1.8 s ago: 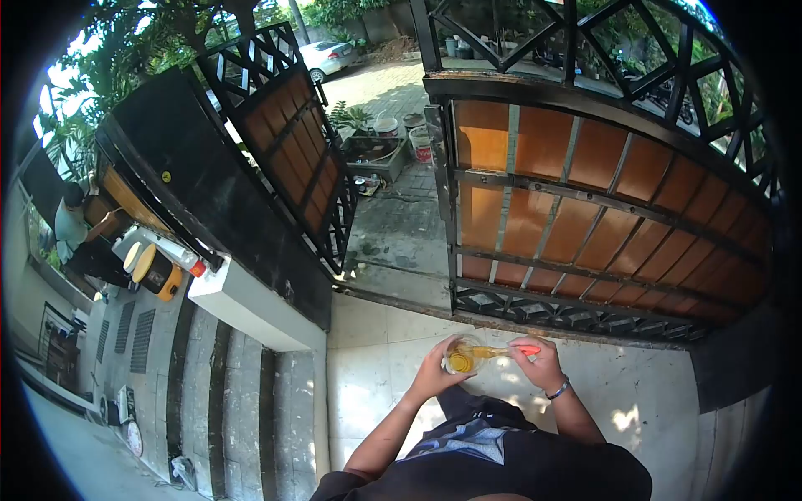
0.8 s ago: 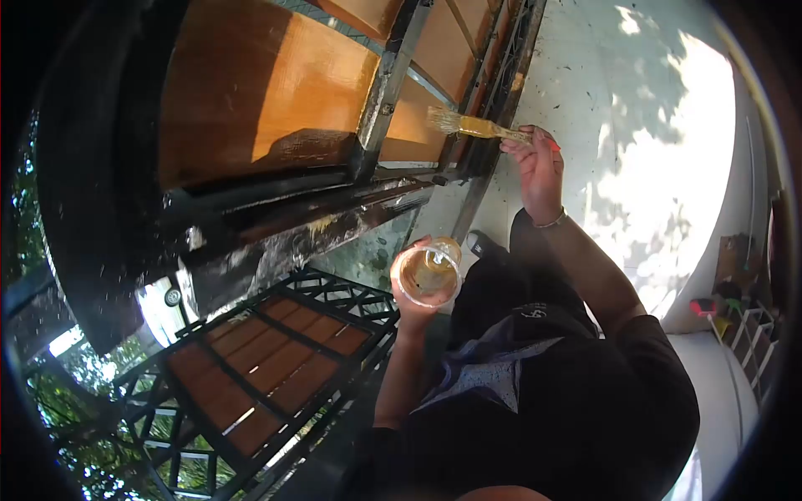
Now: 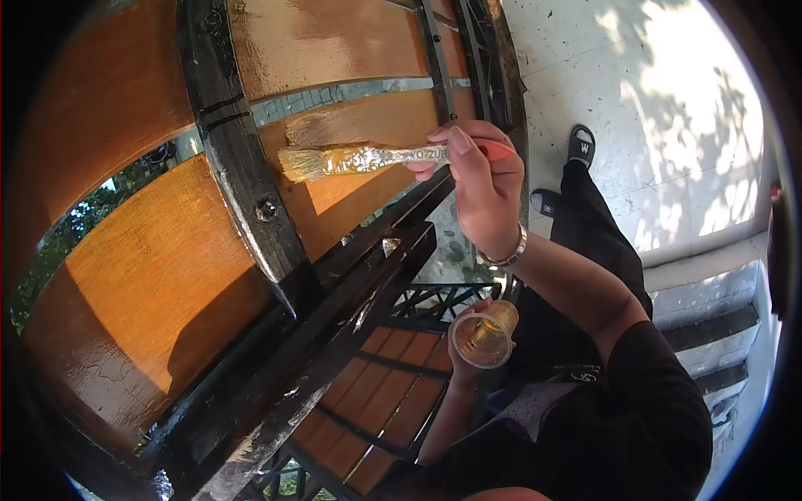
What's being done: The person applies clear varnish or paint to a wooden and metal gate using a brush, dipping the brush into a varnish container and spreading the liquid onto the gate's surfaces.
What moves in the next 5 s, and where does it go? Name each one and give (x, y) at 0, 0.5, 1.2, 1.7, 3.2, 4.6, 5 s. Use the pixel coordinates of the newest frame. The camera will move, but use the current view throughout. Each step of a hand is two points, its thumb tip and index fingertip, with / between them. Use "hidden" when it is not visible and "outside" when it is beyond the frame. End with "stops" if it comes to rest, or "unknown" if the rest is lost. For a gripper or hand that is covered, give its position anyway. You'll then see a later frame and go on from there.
clear plastic cup of varnish: (485, 336) (496, 339) (498, 342) hidden (502, 345) (499, 344) (491, 336)
paintbrush with red-tipped handle: (391, 157) (471, 128) (476, 106) (471, 102) (477, 146) (455, 218) (533, 401)
left hand: (516, 347)/(476, 309) (526, 350)/(490, 313) (527, 353)/(493, 314) unknown
right hand: (455, 133)/(436, 129) (495, 127)/(493, 125) (489, 99)/(486, 100) (487, 97)/(485, 97) (488, 143)/(485, 142) (504, 204)/(489, 199) (553, 405)/(555, 402)

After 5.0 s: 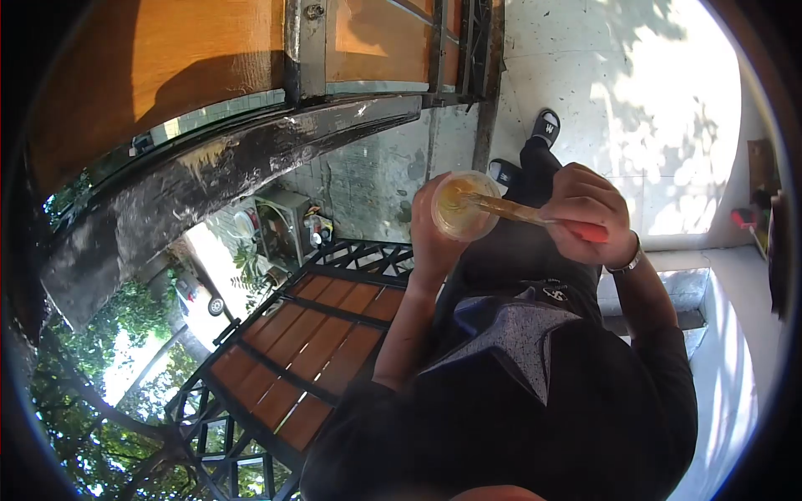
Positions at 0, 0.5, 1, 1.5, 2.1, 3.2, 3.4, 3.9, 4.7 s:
clear plastic cup of varnish: (464, 207) (467, 218) (462, 171) (461, 186) (464, 190) stops
paintbrush with red-tipped handle: (526, 214) (488, 245) (539, 130) (416, 63) (428, 42) (455, 34) (453, 18) (446, 19) (456, 39)
left hand: (483, 220)/(445, 181) (484, 229)/(449, 191) (499, 186)/(446, 145) (491, 195)/(449, 165) (491, 202)/(453, 166) (488, 205)/(455, 166) stops
right hand: (546, 222)/(550, 208) (506, 269)/(500, 264) (592, 126)/(573, 126) (456, 55)/(443, 57) (463, 38)/(455, 40) (473, 31)/(469, 35) (467, 15)/(465, 18) (468, 17)/(463, 22) (473, 37)/(470, 39)

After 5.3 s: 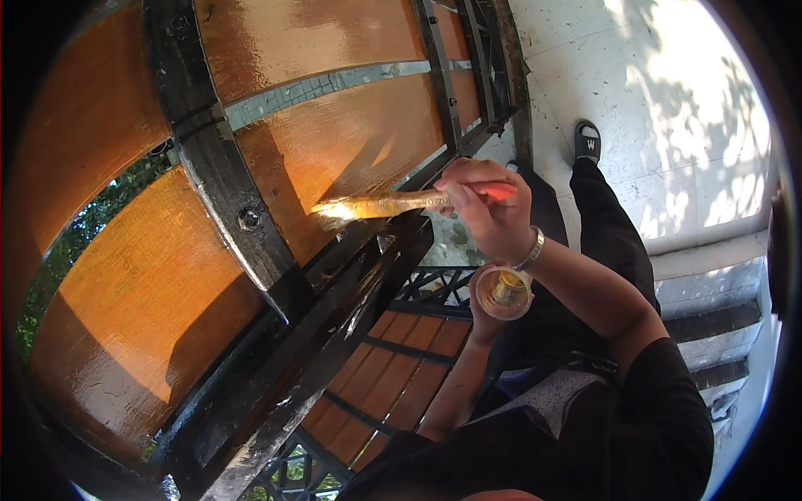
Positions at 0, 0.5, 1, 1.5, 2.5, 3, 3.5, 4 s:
paintbrush with red-tipped handle: (411, 202) (474, 155) (400, 221) (429, 213) (485, 117) (457, 94) (452, 104) (469, 73)
right hand: (452, 187)/(450, 180) (486, 156)/(489, 149) (444, 208)/(435, 202) (488, 188)/(476, 179) (494, 117)/(499, 115) (493, 85)/(487, 82) (471, 98)/(469, 95) (480, 73)/(485, 69)

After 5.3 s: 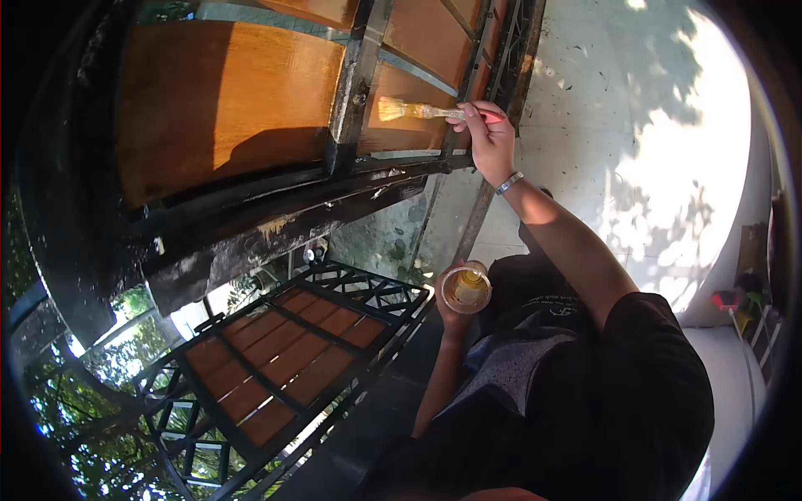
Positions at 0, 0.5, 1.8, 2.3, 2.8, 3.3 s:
clear plastic cup of varnish: (466, 289) (514, 371) hidden hidden hidden hidden
paintbrush with red-tipped handle: (436, 111) (570, 175) hidden hidden hidden hidden
left hand: (491, 293)/(452, 270) (536, 363)/(495, 367) unknown
right hand: (468, 108)/(461, 108) (575, 166)/(573, 169) unknown

